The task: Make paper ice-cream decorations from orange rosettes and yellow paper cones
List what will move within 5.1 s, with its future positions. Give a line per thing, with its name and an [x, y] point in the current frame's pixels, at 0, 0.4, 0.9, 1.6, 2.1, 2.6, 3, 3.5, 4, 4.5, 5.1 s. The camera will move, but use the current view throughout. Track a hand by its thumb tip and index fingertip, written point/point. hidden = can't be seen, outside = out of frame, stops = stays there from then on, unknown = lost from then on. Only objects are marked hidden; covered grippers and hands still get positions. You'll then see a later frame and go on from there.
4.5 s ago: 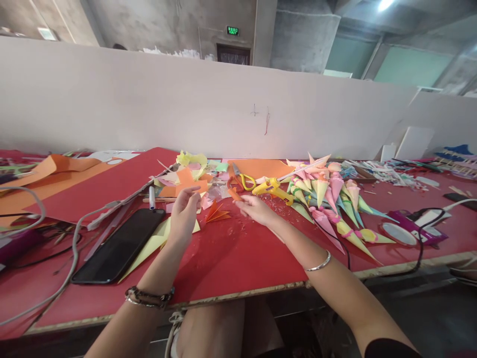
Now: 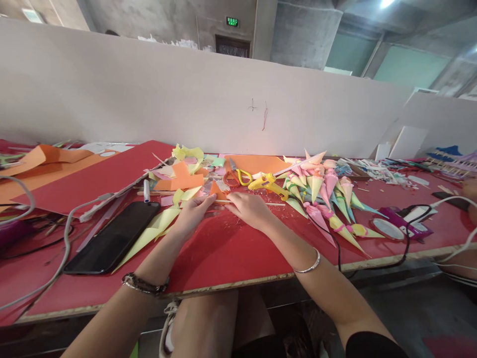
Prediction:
thin wooden stick: [250, 203] [251, 202] [250, 205] [245, 203] [251, 208] [252, 207] [244, 207] [239, 208] [235, 210] [240, 224] [223, 222]
curled orange paper petal piece: [217, 191] [217, 192] [216, 193] [219, 194] [215, 196] [210, 194] [215, 195] [210, 194] [208, 196] [207, 202] [194, 205]
left hand: [219, 195]/[221, 203] [219, 197]/[221, 203] [224, 199]/[221, 210] [225, 203]/[225, 207] [223, 200]/[219, 215] [218, 196]/[215, 213] [221, 196]/[220, 207] [215, 194]/[215, 209] [215, 197]/[213, 207] [214, 200]/[217, 208] [195, 200]/[201, 210]
right hand: [225, 205]/[228, 203] [226, 202]/[230, 204] [227, 204]/[232, 210] [228, 204]/[228, 213] [226, 207]/[228, 212] [225, 205]/[226, 208] [223, 203]/[224, 216] [218, 203]/[222, 216] [218, 207]/[217, 214] [219, 207]/[222, 223] [213, 214]/[216, 230]

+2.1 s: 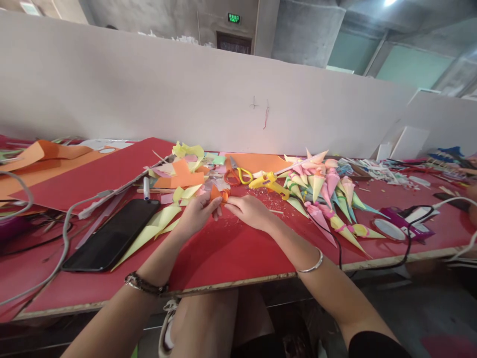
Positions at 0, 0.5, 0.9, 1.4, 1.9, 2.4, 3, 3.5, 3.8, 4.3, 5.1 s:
thin wooden stick: [251, 207] [253, 205] [244, 206] [239, 206] [235, 208] [240, 222] [223, 219] [210, 245] [218, 208] [216, 172] [227, 177]
curled orange paper petal piece: [215, 194] [211, 192] [215, 193] [210, 191] [209, 194] [208, 200] [194, 203] [156, 204] [117, 205] [174, 211] [212, 225]
left hand: [224, 198]/[219, 214] [219, 194]/[215, 211] [222, 195]/[220, 206] [216, 192]/[216, 207] [216, 195]/[214, 206] [214, 198]/[218, 206] [196, 197]/[201, 208] [158, 203]/[167, 223] [99, 195]/[110, 202] [170, 213]/[177, 212] [205, 224]/[213, 222]
right hand: [227, 205]/[229, 211] [225, 203]/[227, 206] [224, 201]/[224, 214] [219, 201]/[223, 214] [218, 205]/[218, 212] [220, 205]/[223, 222] [214, 212]/[216, 228] [191, 234]/[200, 253] [208, 199]/[203, 203] [211, 179]/[203, 179] [216, 229]/[213, 228]

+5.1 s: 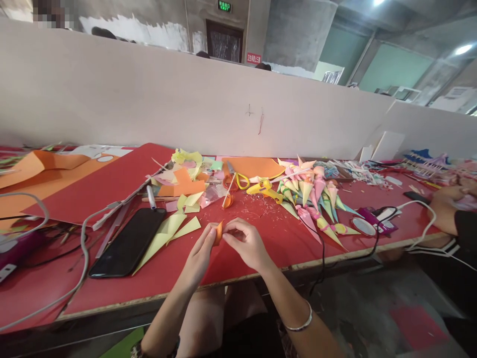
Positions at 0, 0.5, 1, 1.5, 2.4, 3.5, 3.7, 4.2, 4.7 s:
curled orange paper petal piece: [219, 232] [224, 229] [228, 230] [227, 236] [218, 208] [223, 202] stops
yellow hot glue gun: [265, 188] [265, 188] [265, 188] [265, 188] [264, 188] [251, 192] stops
left hand: [213, 231]/[218, 228] [226, 233]/[230, 231] [226, 238]/[229, 231] [222, 240]/[226, 233] [210, 208]/[213, 210] [218, 202]/[218, 207] stops
right hand: [223, 236]/[221, 235] [230, 236]/[228, 237] [236, 234]/[232, 236] [238, 236]/[233, 238] [272, 197]/[272, 189] [250, 198]/[255, 196] [252, 197]/[255, 196] stops

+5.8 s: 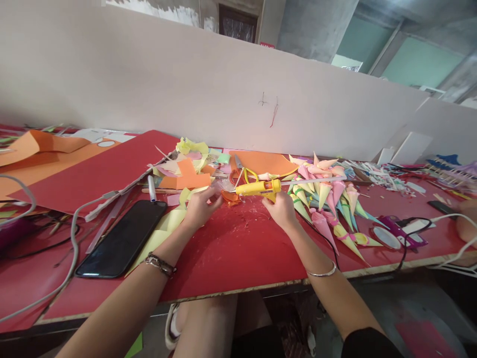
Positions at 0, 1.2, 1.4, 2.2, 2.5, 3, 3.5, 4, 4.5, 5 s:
curled orange paper petal piece: [236, 200] [236, 200] [236, 200] [236, 200] [236, 200] [236, 200] [246, 199] [249, 204] [246, 221] [244, 222]
curled orange paper petal piece: [228, 197] [225, 193] [224, 192] [219, 188] [219, 186] [220, 192] [225, 199] [231, 210] [230, 212] [231, 217]
yellow hot glue gun: [262, 188] [263, 186] [267, 185] [281, 185] stops
left hand: [222, 196]/[218, 204] [218, 195]/[217, 201] [217, 196]/[215, 201] [213, 191]/[211, 197] [210, 190]/[210, 195] [211, 191]/[210, 195] [217, 197]/[217, 200] [223, 203]/[224, 207] [224, 203]/[225, 207] [229, 208]/[232, 211]
right hand: [267, 197]/[266, 192] [269, 196]/[268, 187] [270, 195]/[274, 183] [284, 199]/[293, 200] [258, 203]/[253, 201] [242, 198]/[240, 200] [250, 201]/[248, 203] [251, 206]/[249, 206] [247, 216]/[247, 217] [245, 216]/[245, 217]

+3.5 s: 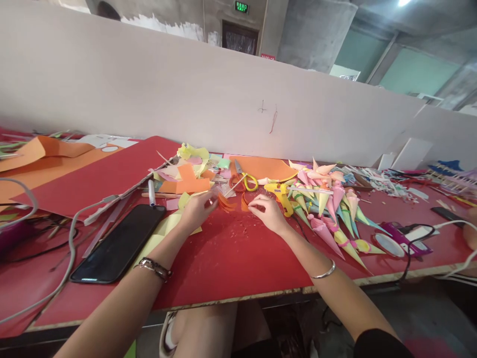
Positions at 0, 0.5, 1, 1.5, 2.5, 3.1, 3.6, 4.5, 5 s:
curled orange paper petal piece: [244, 204] [245, 207] [241, 223] [241, 225] [242, 223] [242, 224] [242, 225] stops
curled orange paper petal piece: [224, 204] [230, 215] [229, 217] [231, 222] [233, 222] [233, 223] [235, 224] stops
left hand: [217, 201]/[216, 205] [222, 208]/[224, 212] [223, 208]/[225, 212] [228, 213]/[232, 216] [229, 215]/[230, 216] [231, 214]/[233, 215] [233, 218]/[234, 219] [235, 218]/[235, 219] [237, 221]/[235, 222]
right hand: [250, 206]/[248, 208] [250, 211]/[249, 211] [246, 221]/[246, 222] [245, 221]/[244, 222] [246, 217]/[245, 216] [244, 222]/[244, 221] stops

